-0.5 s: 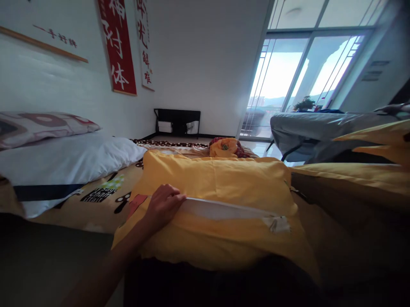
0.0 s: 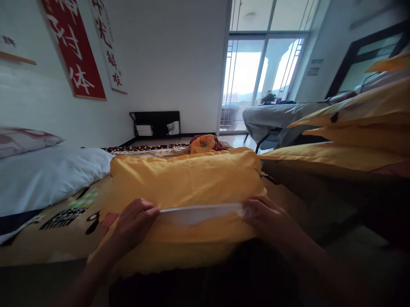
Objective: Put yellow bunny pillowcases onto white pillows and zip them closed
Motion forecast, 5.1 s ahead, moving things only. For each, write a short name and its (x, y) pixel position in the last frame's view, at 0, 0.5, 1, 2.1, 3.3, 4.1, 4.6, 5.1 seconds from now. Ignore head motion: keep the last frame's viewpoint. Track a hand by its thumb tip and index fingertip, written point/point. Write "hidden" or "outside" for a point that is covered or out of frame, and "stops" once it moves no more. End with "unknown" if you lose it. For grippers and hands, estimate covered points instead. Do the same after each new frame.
pillow in yellow bunny pillowcase: (186, 207) (184, 211) (186, 210) (201, 207) (194, 210) (177, 203) (189, 189) hidden
left hand: (155, 212)/(161, 212) (158, 219)/(164, 220) (143, 212)/(145, 210) (120, 216)/(122, 218) (124, 220)/(122, 221) (247, 227)/(248, 215) (177, 183)/(169, 193) unknown
right hand: (252, 214)/(250, 206) (265, 221)/(259, 222) (271, 225)/(263, 226) (158, 248)/(151, 243) unknown

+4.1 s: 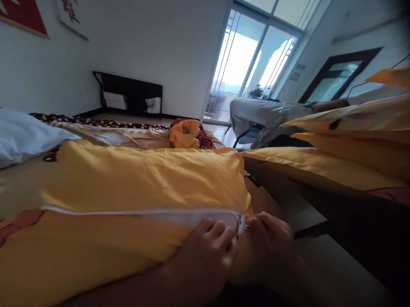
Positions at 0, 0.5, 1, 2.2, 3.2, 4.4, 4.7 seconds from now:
pillow in yellow bunny pillowcase: (138, 215) (159, 197) hidden (128, 164) (125, 168) stops
left hand: (234, 260)/(236, 239) (139, 190)/(124, 202) unknown
right hand: (248, 222)/(248, 227) (230, 194)/(236, 206) unknown

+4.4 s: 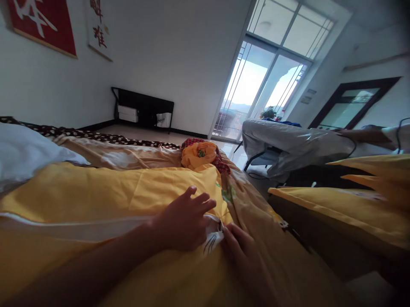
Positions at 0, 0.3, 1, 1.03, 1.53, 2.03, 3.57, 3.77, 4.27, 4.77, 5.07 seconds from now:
pillow in yellow bunny pillowcase: (125, 227) (124, 227) (125, 230) (126, 230) (129, 227) (133, 223) (134, 219) (134, 218) (141, 225) (137, 227) (142, 228)
left hand: (209, 228)/(209, 223) (211, 222)/(206, 222) (225, 248)/(224, 245) (226, 252)/(225, 246) (213, 233)/(218, 235) (216, 223)/(214, 230) (212, 218)/(207, 213) (206, 215)/(201, 213) (165, 211)/(160, 217) (160, 215)/(156, 220) (153, 218)/(149, 223)
right hand: (222, 226)/(223, 242) (222, 226)/(224, 242) (219, 224)/(220, 239) (220, 224)/(221, 239) (225, 222)/(218, 231) (228, 225)/(223, 235) (218, 226)/(208, 222) (221, 229)/(208, 219) (212, 214)/(203, 209) (173, 220)/(170, 227) (174, 231)/(176, 245)

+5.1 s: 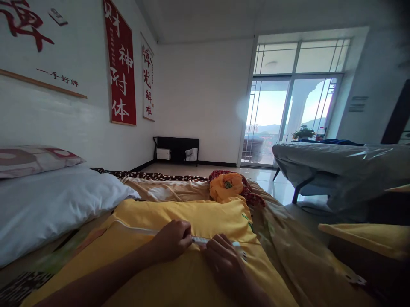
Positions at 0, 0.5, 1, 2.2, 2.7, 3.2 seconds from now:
left hand: (189, 238)/(187, 242) (168, 234)/(164, 240) (167, 237)/(165, 243) (124, 229)/(118, 235) (112, 229)/(108, 233) (101, 228)/(96, 234)
right hand: (205, 251)/(207, 264) (204, 243)/(198, 251) (175, 251)/(164, 251) (164, 256)/(156, 254) (119, 252)/(117, 247) (114, 257)/(112, 253)

